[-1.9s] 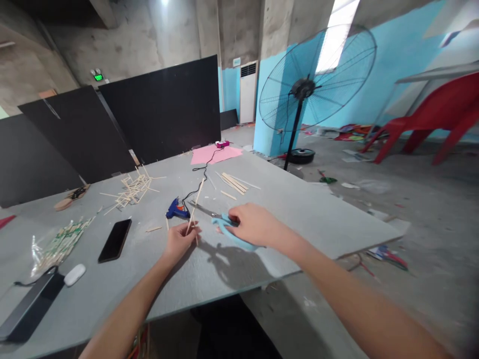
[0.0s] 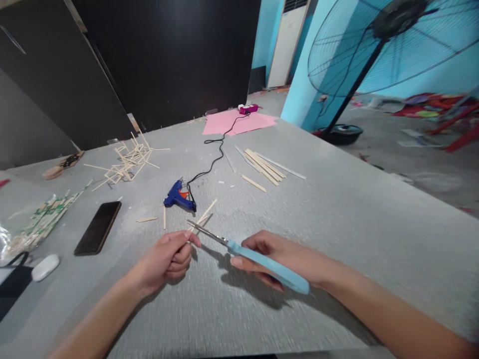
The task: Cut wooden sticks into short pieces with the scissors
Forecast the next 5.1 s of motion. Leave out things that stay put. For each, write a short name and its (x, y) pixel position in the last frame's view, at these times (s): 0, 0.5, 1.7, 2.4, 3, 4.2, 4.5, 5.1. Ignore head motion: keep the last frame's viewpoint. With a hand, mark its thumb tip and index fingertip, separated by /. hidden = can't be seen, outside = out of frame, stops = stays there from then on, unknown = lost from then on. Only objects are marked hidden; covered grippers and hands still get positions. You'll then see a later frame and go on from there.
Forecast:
scissors with light blue handles: (241, 249) (241, 251) (239, 252) (236, 252) (242, 255) (259, 281) (258, 279) (254, 275)
long thin wooden stick: (194, 231) (195, 231) (196, 230) (201, 245) (208, 247) (229, 307) (228, 308) (230, 298)
left hand: (193, 233)/(198, 248) (194, 232)/(200, 246) (197, 232)/(201, 246) (195, 253)/(204, 264) (197, 261)/(211, 266) (207, 292)/(233, 283) (211, 295)/(231, 282) (207, 295)/(227, 280)
right hand: (230, 270)/(262, 273) (229, 272)/(259, 272) (227, 276)/(256, 272) (243, 259)/(246, 257) (244, 263)/(253, 259) (259, 259)/(257, 262) stops

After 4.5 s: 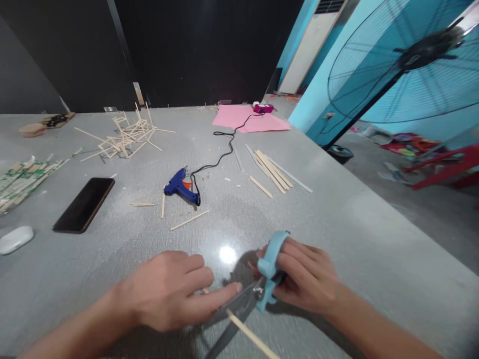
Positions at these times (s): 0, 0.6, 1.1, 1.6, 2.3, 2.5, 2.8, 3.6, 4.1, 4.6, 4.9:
scissors with light blue handles: (262, 287) (256, 281) (247, 264) (242, 251) (260, 289) (263, 298) (266, 301) (253, 276) (259, 284) (263, 294) (264, 296)
long thin wooden stick: (232, 316) (234, 305) (220, 249) (214, 232) (237, 324) (235, 331) (236, 339) (231, 291) (233, 316) (234, 332) (234, 333)
left hand: (212, 299)/(236, 288) (209, 299)/(230, 284) (196, 268)/(211, 273) (206, 249)/(208, 261) (213, 305)/(236, 293) (218, 303)/(232, 299) (228, 301)/(213, 307) (207, 286)/(219, 287) (209, 300)/(230, 291) (217, 305)/(232, 302) (219, 304)/(231, 303)
right hand: (263, 264)/(264, 268) (263, 262)/(265, 269) (257, 267)/(263, 269) (246, 262)/(259, 263) (274, 271)/(273, 276) (266, 279)/(271, 275) (263, 283)/(267, 274) (270, 258)/(271, 267) (272, 263)/(273, 272) (263, 268)/(270, 271) (264, 269)/(272, 272)

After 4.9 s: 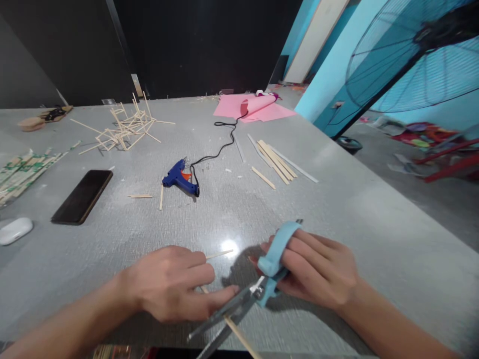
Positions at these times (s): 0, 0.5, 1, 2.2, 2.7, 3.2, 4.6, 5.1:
scissors with light blue handles: (262, 285) (260, 282) (261, 282) (274, 292) (275, 293) (276, 293) (275, 299) (275, 298)
long thin wooden stick: (230, 322) (229, 318) (229, 318) (240, 342) (236, 336) (240, 340) (240, 349) (242, 350)
left hand: (215, 293)/(227, 292) (214, 291)/(224, 291) (214, 294)/(223, 291) (224, 315)/(233, 307) (225, 308)/(229, 299) (229, 313)/(231, 302) (221, 309)/(238, 315) (220, 308)/(234, 312)

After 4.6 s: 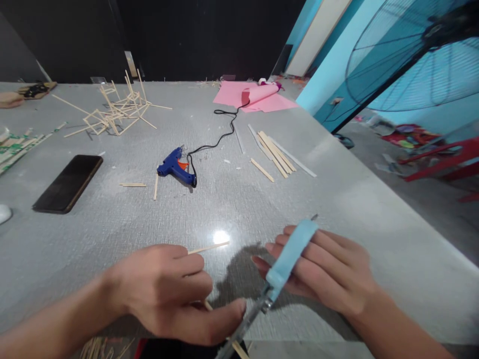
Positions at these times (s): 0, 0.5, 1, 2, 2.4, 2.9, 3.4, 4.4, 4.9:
scissors with light blue handles: (272, 293) (271, 292) (271, 291) (267, 284) (249, 251) (243, 244) (244, 247) (238, 233) (236, 238)
long thin wooden stick: (235, 344) (236, 345) (236, 344) (235, 330) (229, 256) (215, 226) (213, 217) (191, 197) (176, 219)
left hand: (215, 303)/(234, 310) (215, 302)/(229, 306) (215, 304)/(232, 308) (212, 298)/(235, 299) (199, 275)/(222, 270) (199, 241)/(194, 264) (198, 237)/(194, 253) (189, 213)/(195, 218) (182, 218)/(194, 220)
right hand: (261, 253)/(272, 263) (259, 252)/(268, 260) (258, 252)/(270, 260) (260, 250)/(273, 262) (267, 249)/(266, 249) (249, 261)/(270, 259) (241, 268)/(269, 264) (223, 259)/(258, 254) (223, 266)/(253, 261)

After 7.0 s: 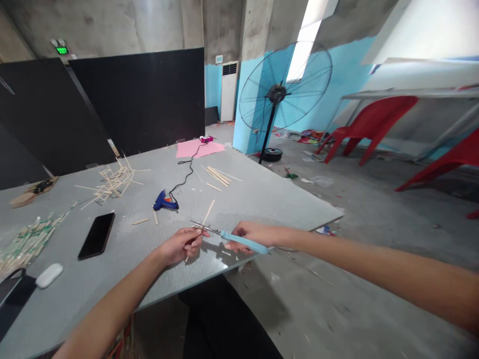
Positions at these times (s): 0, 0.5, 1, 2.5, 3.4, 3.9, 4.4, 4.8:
scissors with light blue handles: (226, 235) (226, 238) (227, 240) (230, 254) (235, 256) (234, 256) stops
long thin wooden stick: (201, 226) (203, 226) (202, 224) (211, 250) (219, 280) (217, 269) (216, 283) (215, 278)
left hand: (202, 232)/(209, 237) (204, 231)/(210, 237) (204, 229)/(206, 239) (200, 264)/(205, 267) (213, 272)/(212, 281) (212, 262)/(216, 271) (213, 275)/(208, 282) (209, 269)/(213, 276)
right hand: (225, 252)/(240, 252) (229, 251)/(243, 255) (230, 252)/(243, 251) (238, 256)/(241, 252) (242, 246)/(243, 251) (241, 244)/(242, 250) stops

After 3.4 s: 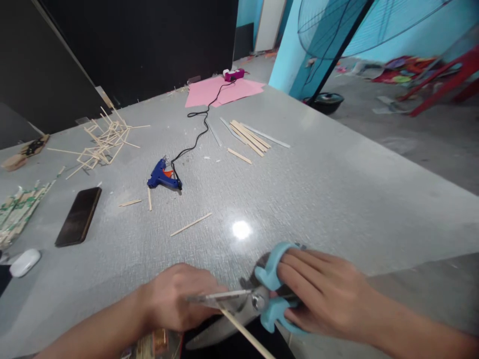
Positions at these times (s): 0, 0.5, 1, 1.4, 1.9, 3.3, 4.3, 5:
scissors with light blue handles: (263, 297) (262, 300) (259, 300) (256, 303) (252, 297) (245, 273) (245, 281) (249, 285)
long thin wooden stick: (230, 316) (228, 321) (224, 323) (223, 325) (219, 320) (229, 284) (239, 313) (247, 321)
left hand: (220, 306)/(217, 308) (220, 316)/(226, 310) (220, 312)/(212, 312) (214, 312)/(221, 311) (210, 308)/(202, 311) (214, 296)/(218, 301) (217, 309)/(204, 320) (212, 322)/(199, 326)
right hand: (281, 284)/(279, 287) (281, 286)/(277, 283) (276, 279)/(275, 282) (276, 279)/(276, 287) (275, 280)/(273, 287) (259, 266)/(263, 268) (262, 266)/(255, 264) (253, 263)/(260, 261)

